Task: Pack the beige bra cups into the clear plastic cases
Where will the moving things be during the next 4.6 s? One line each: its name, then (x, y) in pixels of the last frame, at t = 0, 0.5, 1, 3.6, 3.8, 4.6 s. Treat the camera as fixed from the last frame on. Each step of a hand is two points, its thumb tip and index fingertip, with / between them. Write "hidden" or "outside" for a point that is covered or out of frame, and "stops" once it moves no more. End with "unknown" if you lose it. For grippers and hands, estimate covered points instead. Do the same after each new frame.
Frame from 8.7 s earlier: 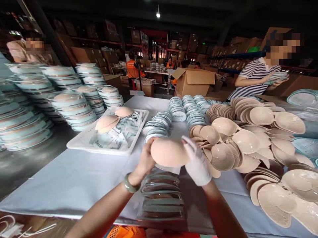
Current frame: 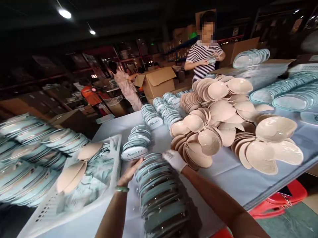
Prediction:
row of clear plastic cases with blue rims: (159, 195) (158, 192) (158, 191) (157, 203) (159, 208) (157, 207)
right hand: (139, 162)/(136, 158) (159, 158)/(160, 158) (163, 152)/(164, 152) (153, 179)/(148, 179) (175, 188)/(172, 190) (172, 194)/(167, 188)

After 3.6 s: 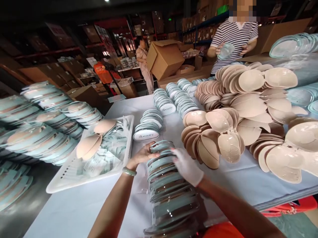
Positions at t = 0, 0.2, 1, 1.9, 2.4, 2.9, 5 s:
row of clear plastic cases with blue rims: (168, 185) (168, 189) (167, 188) (173, 175) (173, 168) (178, 183) (144, 198)
right hand: (166, 164)/(160, 163) (186, 175)/(181, 176) (182, 180)/(176, 174) (191, 169)/(183, 159) unknown

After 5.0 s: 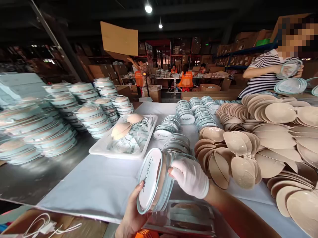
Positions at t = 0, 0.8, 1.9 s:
row of clear plastic cases with blue rims: (161, 180) (190, 211) (185, 192)
right hand: (171, 166)/(174, 172) (183, 182)/(178, 179) (201, 220)/(198, 192)

